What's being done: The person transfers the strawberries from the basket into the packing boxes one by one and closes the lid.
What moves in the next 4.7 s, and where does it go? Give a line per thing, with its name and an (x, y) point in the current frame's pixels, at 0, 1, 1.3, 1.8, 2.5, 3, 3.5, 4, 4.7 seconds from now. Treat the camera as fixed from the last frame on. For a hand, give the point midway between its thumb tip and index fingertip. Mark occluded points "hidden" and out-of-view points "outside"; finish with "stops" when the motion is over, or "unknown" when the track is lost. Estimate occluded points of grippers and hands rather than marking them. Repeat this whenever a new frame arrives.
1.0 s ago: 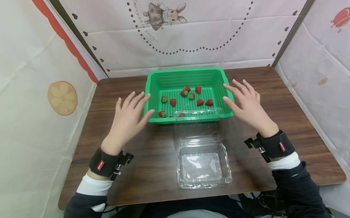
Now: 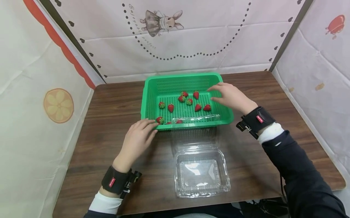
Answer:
red strawberry: (208, 108) (205, 106) (205, 105) (205, 104) (216, 88) (218, 121) (213, 152) (213, 163) hidden
left hand: (151, 128) (151, 128) (150, 128) (151, 128) (151, 128) (151, 127) (153, 132) (168, 154) (167, 151)
right hand: (202, 96) (199, 107) (199, 106) (197, 107) (205, 93) (208, 125) (204, 154) (203, 164) (200, 160)

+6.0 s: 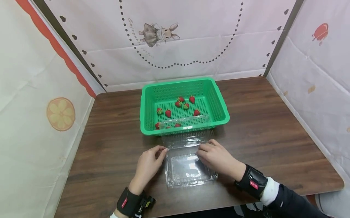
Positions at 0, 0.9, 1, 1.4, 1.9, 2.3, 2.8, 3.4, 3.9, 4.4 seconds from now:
red strawberry: (197, 113) (197, 113) (197, 113) (197, 113) (197, 113) (194, 113) (194, 113) (207, 93) (208, 97) (197, 129)
left hand: (160, 148) (145, 142) (141, 139) (143, 135) (143, 136) (144, 136) (143, 136) (145, 136) (151, 150) (159, 154)
right hand: (192, 154) (198, 96) (196, 92) (188, 97) (185, 114) (188, 118) (188, 117) (197, 97) (198, 101) (188, 132)

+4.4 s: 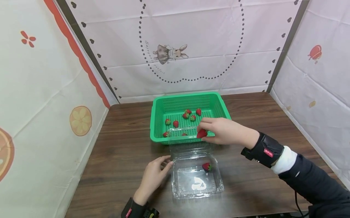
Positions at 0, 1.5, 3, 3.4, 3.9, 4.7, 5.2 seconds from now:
red strawberry: (202, 133) hidden (198, 172) stops
left hand: (166, 159) (167, 161) (155, 146) (155, 140) stops
right hand: (193, 137) (187, 171) (190, 134) (194, 107) (192, 102) (190, 114) (187, 114)

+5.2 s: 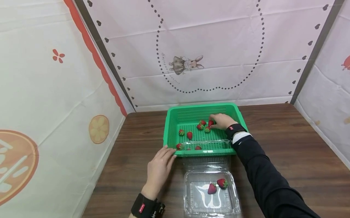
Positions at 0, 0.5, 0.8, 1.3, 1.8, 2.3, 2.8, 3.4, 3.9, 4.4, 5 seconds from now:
red strawberry: (211, 123) (211, 124) (213, 123) (218, 110) (216, 102) (207, 128) (204, 176) (204, 190) (203, 188) stops
left hand: (169, 153) (170, 153) (170, 153) (169, 152) (168, 155) (175, 172) (180, 177) (180, 179) (181, 179) stops
right hand: (202, 124) (203, 124) (205, 124) (209, 111) (208, 104) (200, 129) (197, 175) (197, 189) (196, 188) (195, 186) (194, 184)

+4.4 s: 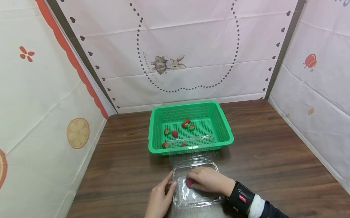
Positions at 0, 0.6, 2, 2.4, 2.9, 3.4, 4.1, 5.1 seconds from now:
red strawberry: (192, 127) (192, 127) (192, 127) (192, 127) (192, 127) (190, 127) (192, 129) (204, 104)
left hand: (168, 175) (167, 175) (153, 151) stops
right hand: (182, 182) (181, 181) (188, 133) (183, 109) (184, 120) (181, 127) (183, 132) (191, 106)

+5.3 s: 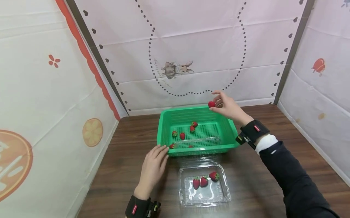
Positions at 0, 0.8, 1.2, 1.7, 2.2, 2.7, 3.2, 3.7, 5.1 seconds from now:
red strawberry: (212, 104) (211, 139) (208, 160) (203, 178) (199, 183) (199, 187) (200, 188) (202, 189) (203, 190)
left hand: (162, 152) (171, 176) (173, 179) (173, 180) (173, 180) (173, 180) (173, 180) (173, 180) (151, 156)
right hand: (203, 102) (203, 143) (200, 162) (195, 180) (190, 185) (190, 187) (191, 188) (191, 189) (199, 160)

